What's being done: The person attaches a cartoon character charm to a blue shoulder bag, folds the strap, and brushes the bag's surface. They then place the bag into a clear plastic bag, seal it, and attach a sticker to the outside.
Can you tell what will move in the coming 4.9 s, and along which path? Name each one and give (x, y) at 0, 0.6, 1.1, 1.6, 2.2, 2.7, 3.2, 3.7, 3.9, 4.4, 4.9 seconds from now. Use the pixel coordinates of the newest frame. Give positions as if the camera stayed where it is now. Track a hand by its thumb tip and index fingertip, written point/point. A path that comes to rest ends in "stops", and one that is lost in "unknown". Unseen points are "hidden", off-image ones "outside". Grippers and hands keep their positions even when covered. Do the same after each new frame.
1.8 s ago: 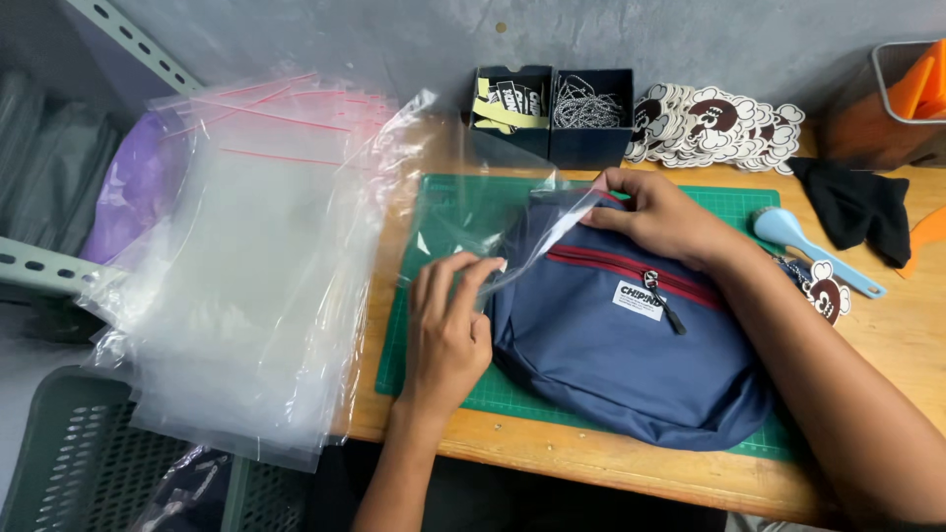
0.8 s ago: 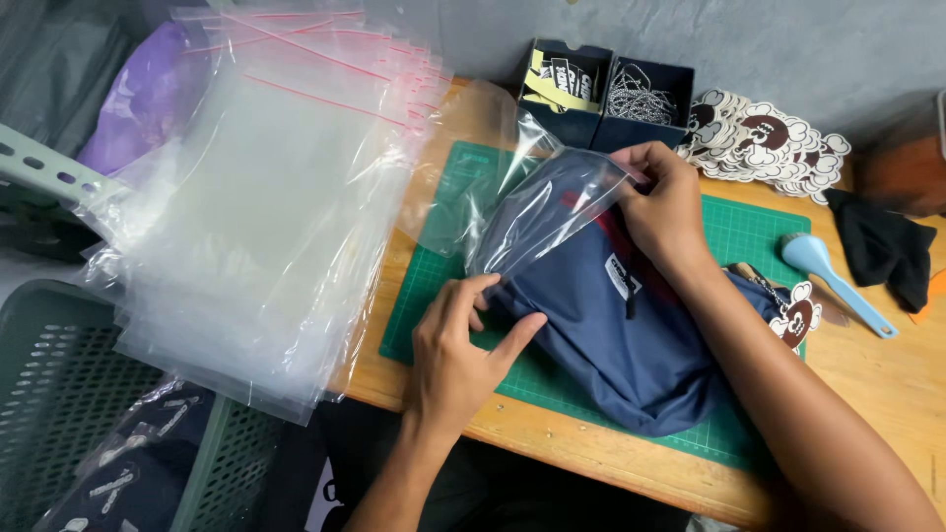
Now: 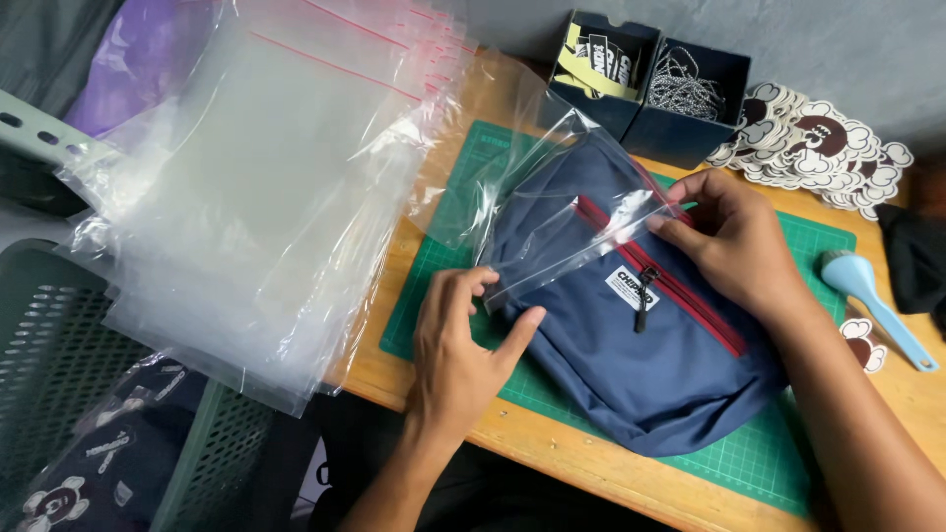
navy blue shoulder bag with red zipper: (628, 300) (620, 302) (619, 286) (608, 287) (604, 276) (554, 247) (551, 249) (583, 251) (578, 251) (568, 238) (561, 235)
clear plastic zip bag: (532, 189) (536, 205) (551, 208) (542, 203) (542, 211) (540, 203) (532, 213) (539, 215) (534, 219) (536, 205) (541, 205)
cartoon skull-and-bones charm: (860, 347) (860, 347) (860, 347) (860, 347) (860, 347) (860, 347) (860, 347) (765, 269) (793, 269) (830, 251) (688, 301)
left hand: (538, 310)/(497, 280) (526, 322)/(511, 344) (539, 348)/(530, 365) (521, 350)/(522, 363) (585, 361)/(539, 359) (551, 349)/(544, 380) (582, 362)/(569, 375) (609, 381)/(566, 353) (589, 367)/(565, 351) (546, 342)/(553, 340) (559, 344)/(556, 338)
right hand: (652, 222)/(670, 206) (661, 224)/(684, 216) (652, 228)/(665, 223) (655, 278)/(630, 213) (640, 244)/(637, 223) (628, 256)/(641, 202) (614, 242)/(630, 204) (744, 301)/(733, 240) (776, 240)/(774, 237) (817, 216)/(811, 206) (704, 280)/(683, 269)

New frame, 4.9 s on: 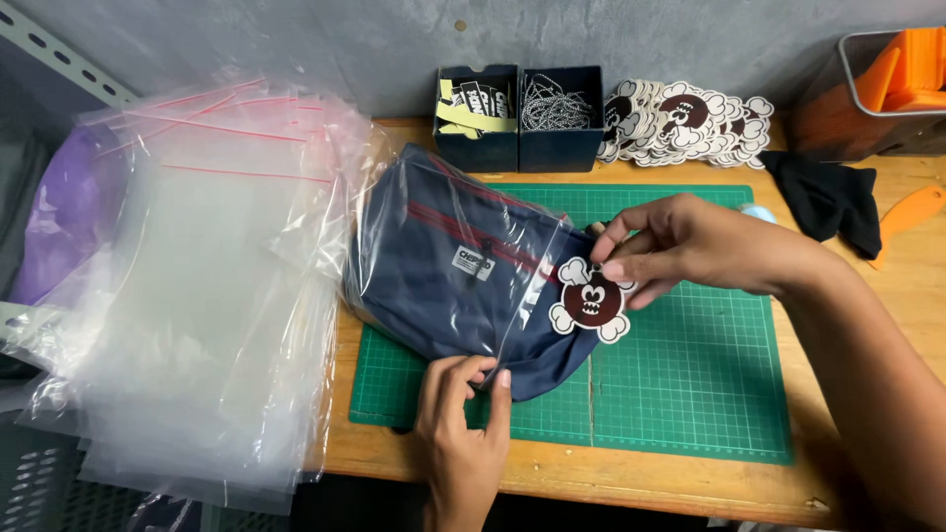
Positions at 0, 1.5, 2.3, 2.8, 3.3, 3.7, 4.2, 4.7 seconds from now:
navy blue shoulder bag with red zipper: (473, 272) (483, 275) (481, 282) (457, 286) (456, 286) (468, 268) (468, 277) (455, 267)
clear plastic zip bag: (446, 251) (452, 256) (451, 264) (432, 268) (438, 270) (484, 266) (479, 278) (470, 266)
cartoon skull-and-bones charm: (591, 301) (609, 288) (587, 304) (563, 314) (580, 318) (577, 292) (565, 307) (535, 253)
left hand: (500, 372)/(496, 367) (510, 359)/(514, 345) (523, 363)/(529, 349) (503, 362)/(513, 328) (500, 325)/(534, 257) (607, 355)/(637, 287) (599, 404)/(590, 341) (531, 391)/(546, 379)
right hand: (612, 274)/(596, 268) (604, 281)/(604, 224) (579, 282)/(570, 250) (542, 290)/(534, 230) (550, 302)/(537, 231) (553, 281)/(542, 221) (576, 276)/(564, 276) (562, 287)/(560, 269)

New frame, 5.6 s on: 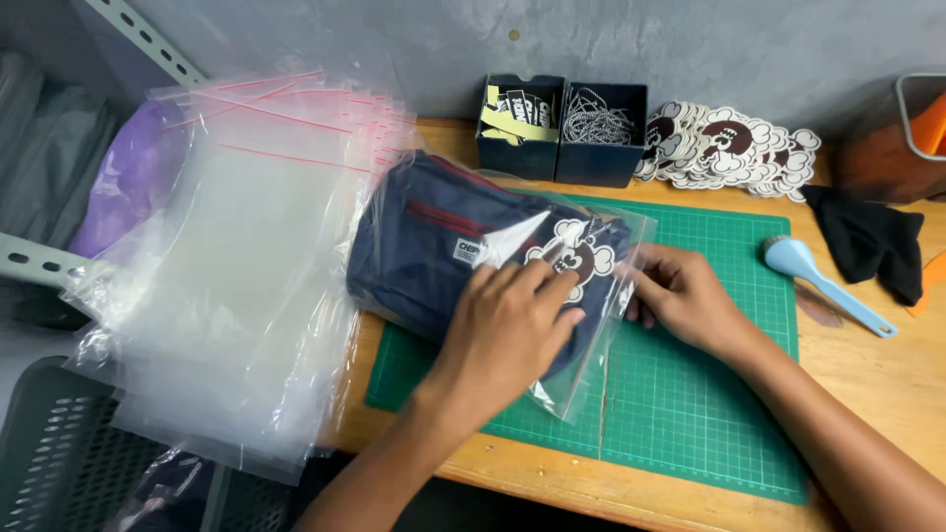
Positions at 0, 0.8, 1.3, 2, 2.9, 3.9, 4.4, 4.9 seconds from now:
clear plastic zip bag: (495, 273) (496, 276) (488, 275) (483, 275) (476, 279) stops
black-and-white logo stickers: hidden hidden hidden hidden (484, 140) (558, 253) (564, 253) (562, 233)
left hand: (571, 312)/(577, 274) (531, 245)/(535, 225) (490, 199)/(487, 165) (494, 202)/(484, 164) (467, 180)/(460, 153) (540, 234)/(535, 226) (544, 235)/(544, 226) (533, 223)/(527, 217)
right hand: (613, 271)/(615, 289) (619, 271)/(620, 287) (626, 159)/(628, 161) (523, 110)/(516, 100) (502, 160)/(505, 145) (585, 238)/(586, 222) (592, 229)/(594, 230) (591, 247)/(593, 234)

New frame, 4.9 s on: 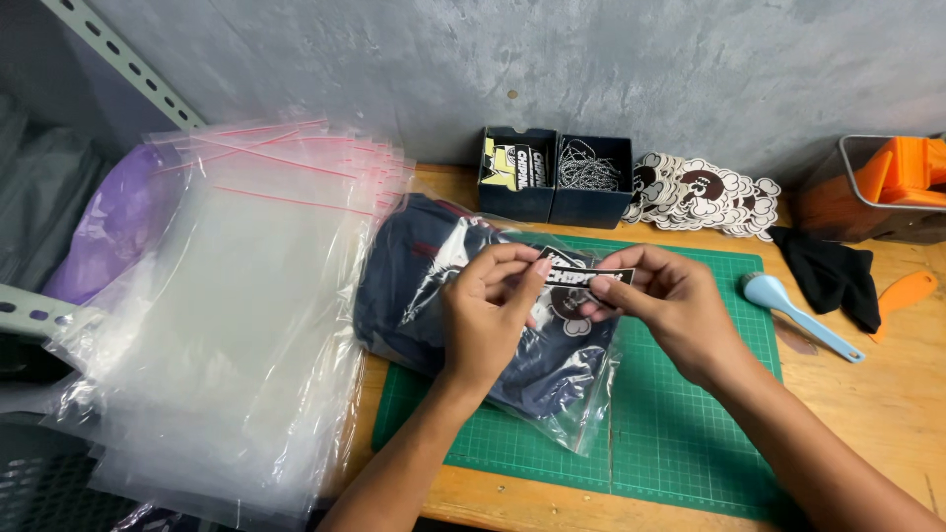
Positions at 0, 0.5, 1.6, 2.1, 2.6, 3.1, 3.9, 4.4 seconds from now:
black-and-white logo stickers: (582, 275) (666, 340) (528, 299) stops
left hand: (545, 264)/(538, 259) (611, 380)/(602, 370) (621, 344)/(608, 357) (640, 355)/(632, 356) (605, 347)/(613, 312) (602, 352)/(614, 312) stops
right hand: (595, 286)/(595, 273) (689, 346)/(673, 335) (633, 321)/(617, 311) (634, 334)/(612, 300) (643, 300)/(629, 290) (623, 255)/(615, 257) (623, 253)/(628, 274) (623, 253)/(623, 272)

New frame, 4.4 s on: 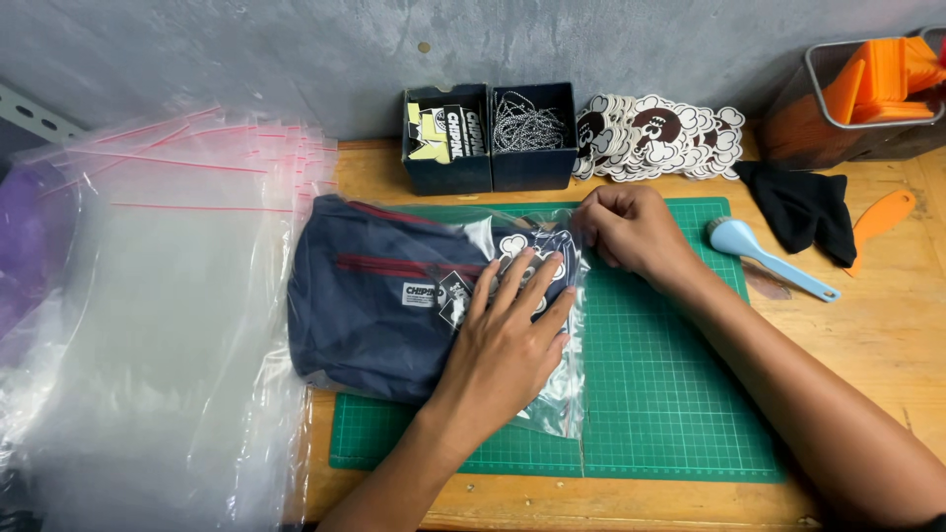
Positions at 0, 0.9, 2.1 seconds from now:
right hand: (576, 215)/(578, 235) (592, 227)/(594, 242) (579, 262)/(609, 280)

